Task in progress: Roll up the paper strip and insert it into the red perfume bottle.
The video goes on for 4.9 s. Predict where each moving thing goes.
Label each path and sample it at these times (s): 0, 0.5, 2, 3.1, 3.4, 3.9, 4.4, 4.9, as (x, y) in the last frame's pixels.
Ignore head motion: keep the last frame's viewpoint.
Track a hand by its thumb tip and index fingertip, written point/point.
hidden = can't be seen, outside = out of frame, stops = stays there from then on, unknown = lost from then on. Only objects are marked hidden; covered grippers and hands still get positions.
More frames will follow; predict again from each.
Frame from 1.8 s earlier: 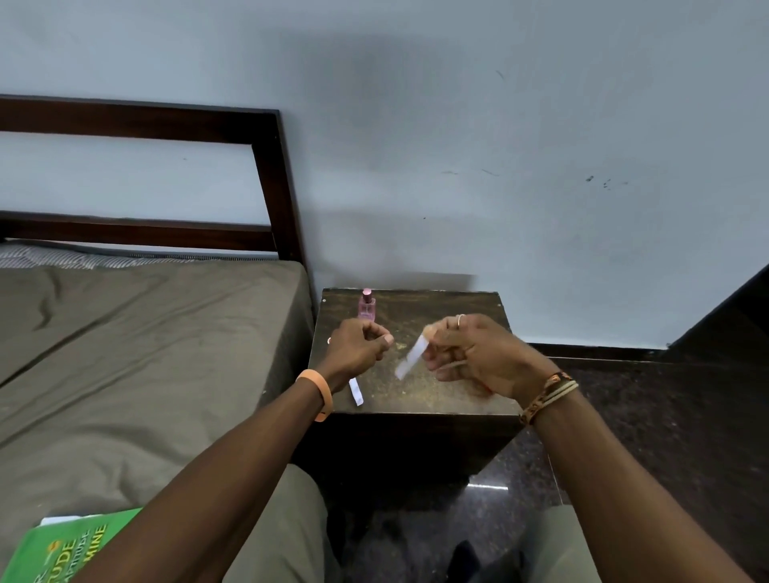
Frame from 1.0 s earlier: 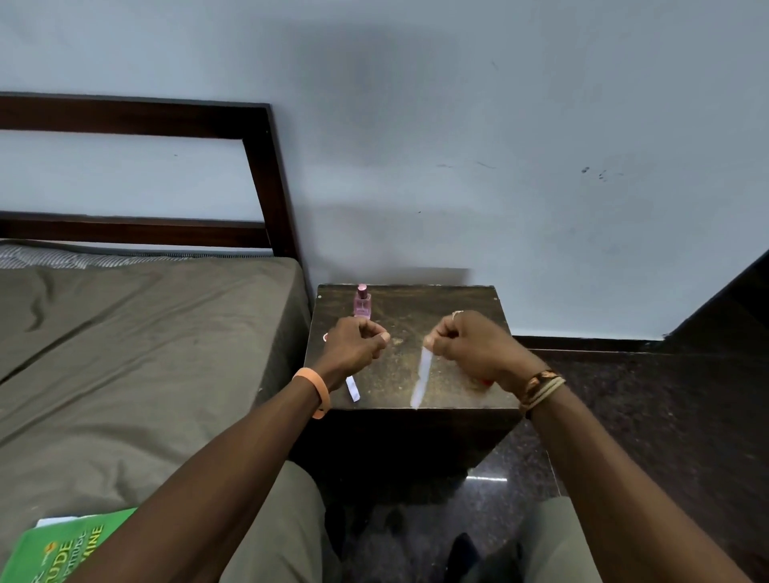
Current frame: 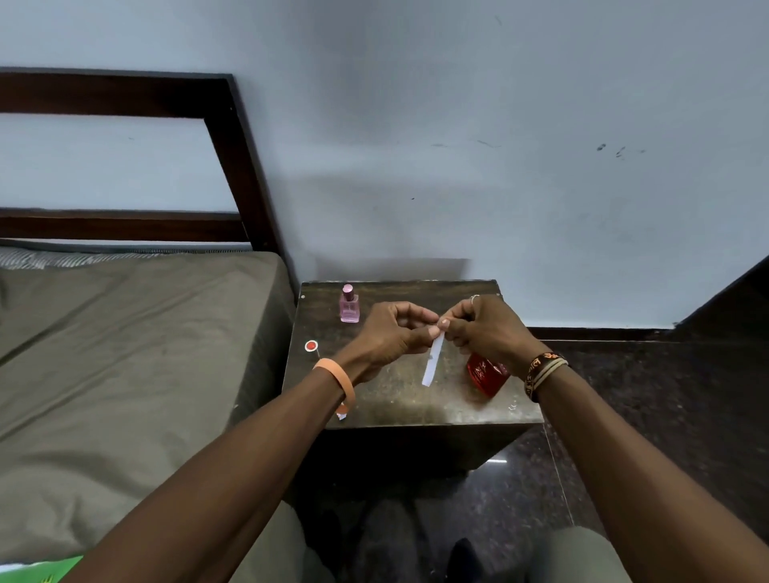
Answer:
white paper strip: (434, 357) (455, 321) (458, 334) (457, 319) stops
silver cap with red top: (312, 349) (312, 349) (312, 349) (312, 349) (312, 348) (337, 321) (499, 315) (506, 338)
left hand: (439, 331)/(434, 322) (457, 298)/(451, 296) (453, 315)/(456, 312) (312, 327)/(304, 313) (308, 362)/(300, 339) (345, 335)/(340, 317) (505, 330)/(510, 314) (508, 352)/(521, 332)
right hand: (442, 321)/(442, 330) (457, 292)/(455, 297) (456, 313)/(455, 312) (341, 321)/(339, 315) (320, 356)/(318, 347) (342, 335)/(328, 318) (513, 330)/(497, 310) (512, 356)/(502, 331)

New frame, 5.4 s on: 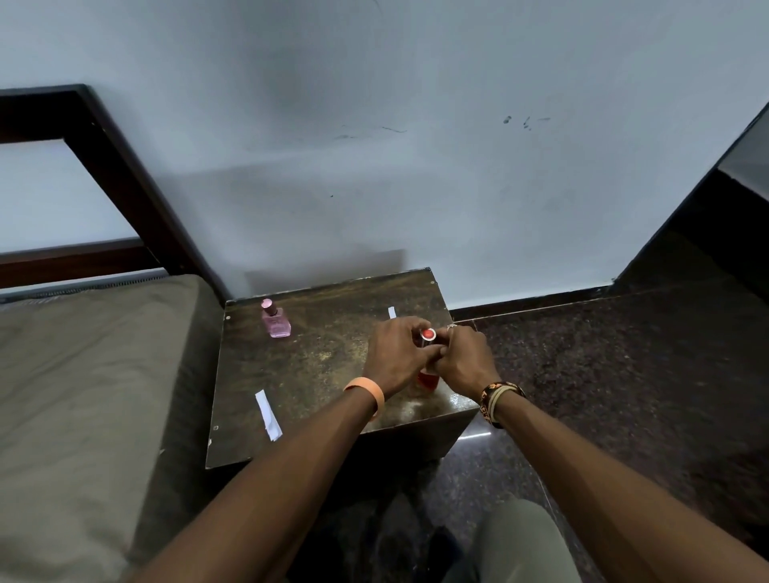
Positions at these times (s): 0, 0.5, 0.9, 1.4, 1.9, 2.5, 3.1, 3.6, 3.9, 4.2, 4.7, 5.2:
silver cap with red top: (429, 335) (428, 337) (422, 334) (423, 337) (422, 336) (422, 339) (420, 343) stops
red perfume bottle: (428, 374) (426, 376) (423, 374) (424, 375) (422, 375) (421, 374) (421, 374) (418, 374) (419, 375) (415, 375) (415, 375) (413, 364)
left hand: (442, 348)/(438, 341) (431, 348)/(435, 327) (430, 343)/(431, 334) (440, 348)/(431, 320) (431, 347)/(433, 333) (429, 352)/(437, 328) (421, 353)/(437, 342) (428, 349)/(418, 347) (422, 348)/(427, 339) (431, 353)/(419, 333) (431, 348)/(430, 329) (380, 364)/(387, 324)
right hand: (427, 366)/(418, 349) (425, 368)/(424, 364) (424, 372)/(423, 365) (423, 369)/(417, 360) (423, 368)/(419, 354) (423, 366)/(423, 354) (419, 368)/(427, 326) (421, 369)/(429, 343) (416, 368)/(427, 328) (419, 371)/(425, 337) (420, 370)/(418, 341) (408, 382)/(426, 350)

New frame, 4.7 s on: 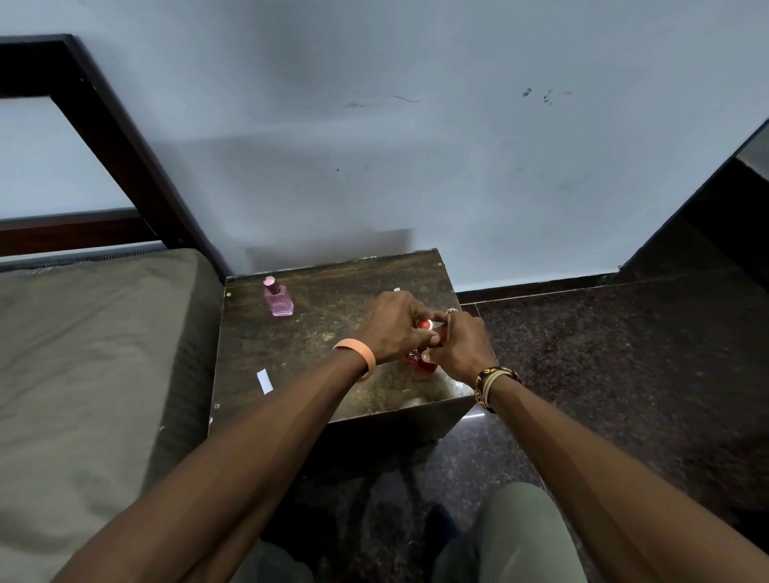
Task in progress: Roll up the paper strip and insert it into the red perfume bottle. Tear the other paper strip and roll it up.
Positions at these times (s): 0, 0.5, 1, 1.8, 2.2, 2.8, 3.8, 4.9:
silver cap with red top: (425, 326) (423, 328) (423, 310) (399, 245) (399, 252) stops
red perfume bottle: (421, 358) (419, 347) (418, 332) (397, 270) (397, 276) stops
bunch of white paper strips: (264, 382) (264, 382) (264, 382) (264, 382) (264, 382) (264, 382) (264, 382) (273, 396)
left hand: (440, 332)/(440, 312) (386, 347)/(394, 305) (402, 333)/(402, 314) (386, 270)/(378, 259) (386, 276)/(378, 264) (366, 294)/(360, 277) (237, 383)/(238, 377) (269, 382)/(257, 371)
right hand: (428, 354)/(426, 324) (414, 366)/(433, 334) (425, 343)/(440, 320) (405, 274)/(410, 255) (407, 279)/(410, 261) (416, 292)/(431, 270) (257, 386)/(262, 378) (271, 392)/(280, 381)

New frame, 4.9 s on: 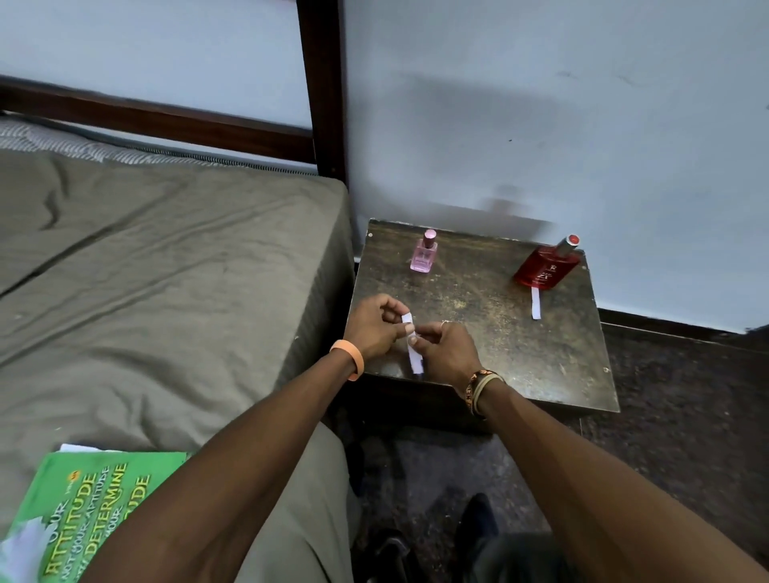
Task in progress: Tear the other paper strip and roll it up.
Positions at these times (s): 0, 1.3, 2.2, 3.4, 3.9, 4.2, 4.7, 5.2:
bunch of white paper strips: (412, 344) (528, 369) (552, 379) (534, 399) (539, 405) (535, 407) (494, 378) (424, 352)
left hand: (412, 329)/(406, 316) (525, 342)/(524, 313) (539, 343)/(520, 319) (508, 339)/(501, 336) (513, 340)/(505, 338) (504, 341)/(499, 351) (478, 325)/(479, 327) (398, 314)/(398, 311)
right hand: (411, 339)/(416, 332) (539, 345)/(534, 329) (535, 335)/(535, 321) (508, 347)/(506, 337) (512, 344)/(508, 329) (512, 344)/(505, 344) (490, 330)/(486, 328) (425, 320)/(423, 318)

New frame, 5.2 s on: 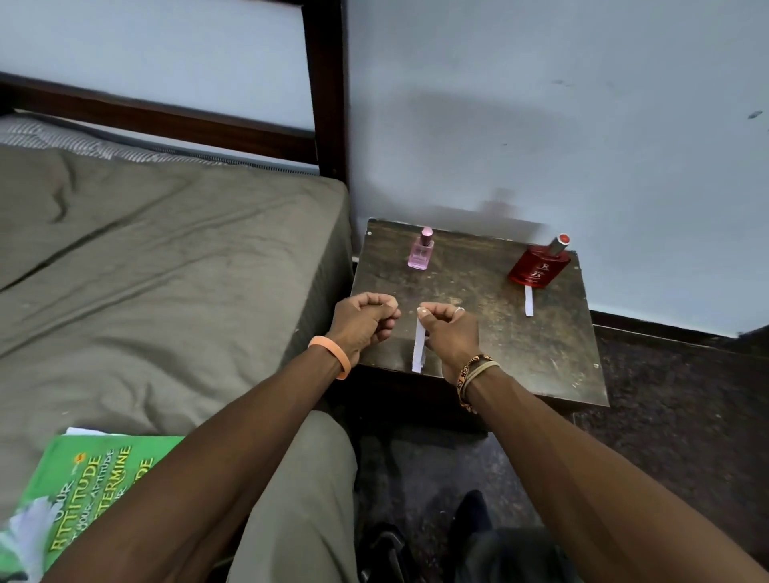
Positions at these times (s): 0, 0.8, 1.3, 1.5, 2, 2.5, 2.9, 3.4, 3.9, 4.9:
bunch of white paper strips: (419, 344) (380, 339) stops
white paper strip: hidden (374, 295) (405, 298) (420, 298) (495, 314) (551, 325) (560, 346) (545, 361) (496, 347) (488, 346)
left hand: (395, 306)/(395, 304) (373, 293)/(376, 295) (407, 304)/(406, 293) (420, 307)/(424, 295) (500, 318)/(499, 311) (551, 313)/(547, 306) (556, 330)/(553, 316) (541, 341)/(540, 340) (493, 331)/(495, 331) (472, 302)/(469, 294)
right hand: (421, 313)/(419, 312) (390, 311)/(389, 308) (415, 302)/(406, 304) (428, 300)/(423, 304) (502, 308)/(497, 316) (571, 330)/(569, 316) (567, 355)/(567, 343) (544, 377)/(549, 367) (495, 363)/(506, 354) (503, 339)/(511, 339)

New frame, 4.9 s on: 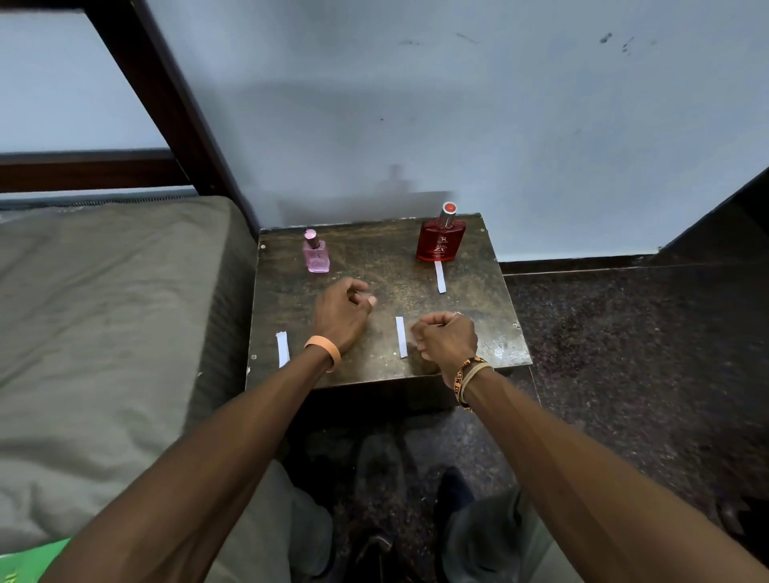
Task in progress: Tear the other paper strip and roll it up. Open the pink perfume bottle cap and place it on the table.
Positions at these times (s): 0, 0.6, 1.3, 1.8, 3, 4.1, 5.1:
pink perfume bottle: (315, 254) (315, 254) (317, 257) (331, 241) (471, 329) stops
left hand: (372, 298)/(367, 290) (306, 264)/(294, 254) (311, 263)/(310, 243) (328, 249)/(325, 229) (479, 336)/(474, 323) (486, 331)/(481, 300) (484, 331)/(484, 290)
right hand: (412, 327)/(419, 325) (326, 283)/(330, 270) (321, 262)/(322, 242) (337, 244)/(337, 232) (460, 333)/(471, 321) (473, 331)/(468, 325) (465, 325)/(467, 326)

